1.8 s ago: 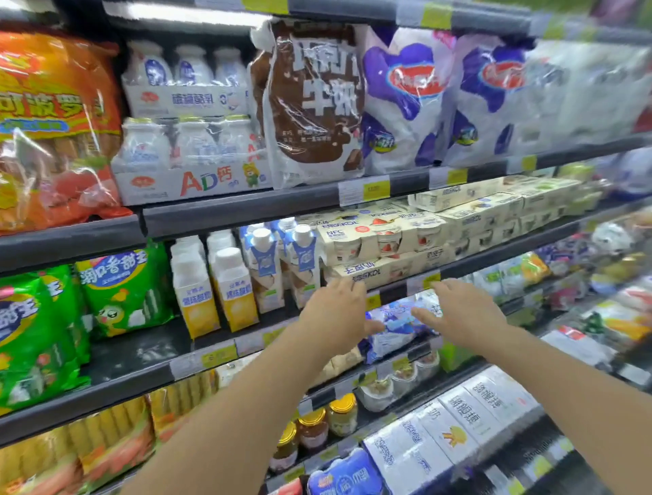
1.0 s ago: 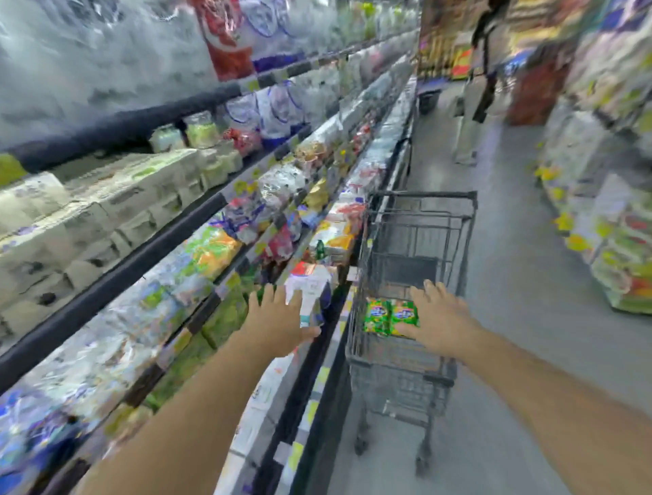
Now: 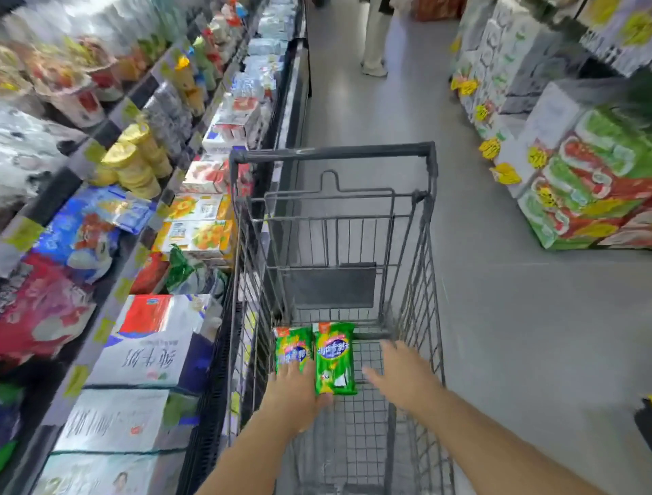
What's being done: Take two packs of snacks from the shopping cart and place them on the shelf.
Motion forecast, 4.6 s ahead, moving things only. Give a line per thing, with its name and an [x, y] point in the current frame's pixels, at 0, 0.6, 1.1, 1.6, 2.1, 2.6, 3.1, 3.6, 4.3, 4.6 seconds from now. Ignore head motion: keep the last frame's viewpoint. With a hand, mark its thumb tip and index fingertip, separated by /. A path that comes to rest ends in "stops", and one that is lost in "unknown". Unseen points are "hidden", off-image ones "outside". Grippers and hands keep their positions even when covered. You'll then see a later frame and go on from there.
green sausage snack pack: [293, 352] [295, 363] [309, 369] [312, 377] [301, 342] [64, 288] hidden hidden hidden hidden
green sausage snack pack: [335, 358] [335, 358] [345, 360] [346, 366] [357, 325] [228, 197] hidden hidden hidden hidden
left hand: [331, 390]/[307, 357] [322, 373]/[290, 356] [315, 367]/[290, 377] [324, 359]/[312, 371] [311, 334]/[296, 331] outside unknown
right hand: [365, 367]/[385, 347] [337, 366]/[347, 369] [340, 367]/[358, 362] [335, 372]/[351, 367] [347, 338]/[359, 324] [234, 250]/[229, 169] unknown

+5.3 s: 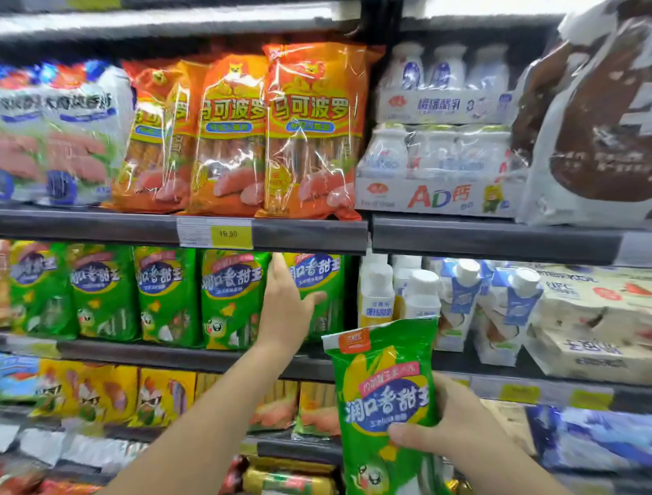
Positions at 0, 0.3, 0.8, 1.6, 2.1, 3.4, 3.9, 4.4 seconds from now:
green sausage snack pack: [390, 413] [375, 401] [309, 315] [304, 297] stops
left hand: [322, 299]/[281, 259] [291, 318]/[303, 275] [269, 305]/[262, 298] [302, 363]/[292, 331] [367, 347]/[353, 312] [404, 330]/[383, 312] [487, 297]/[449, 266] [486, 291]/[455, 273]
right hand: [390, 451]/[390, 395] [365, 430]/[376, 382] [299, 314]/[320, 293] [326, 311]/[336, 313] [440, 356]/[448, 362] [482, 355]/[494, 363] [492, 353]/[516, 359] [490, 351]/[515, 367]

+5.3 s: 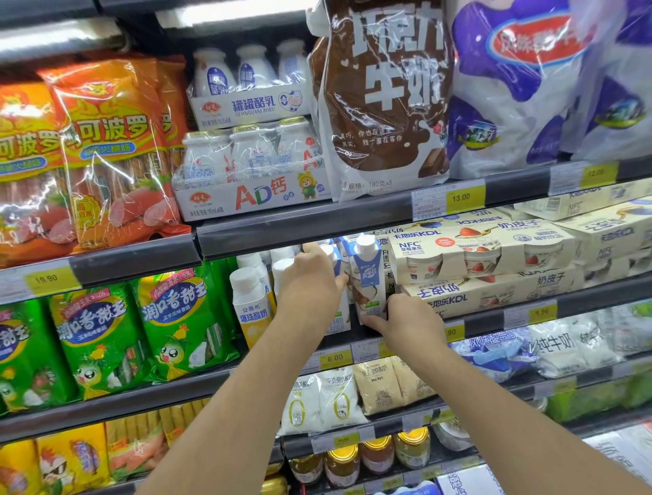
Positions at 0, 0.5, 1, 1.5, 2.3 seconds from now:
left hand: [345, 269]/[316, 257] [267, 336]/[225, 305] [270, 333]/[248, 316] [267, 337]/[249, 318] [249, 340]/[234, 325]
right hand: [361, 314]/[385, 321] [322, 332]/[334, 334] [308, 331]/[319, 331] [303, 330]/[319, 332] [323, 325]/[340, 332]

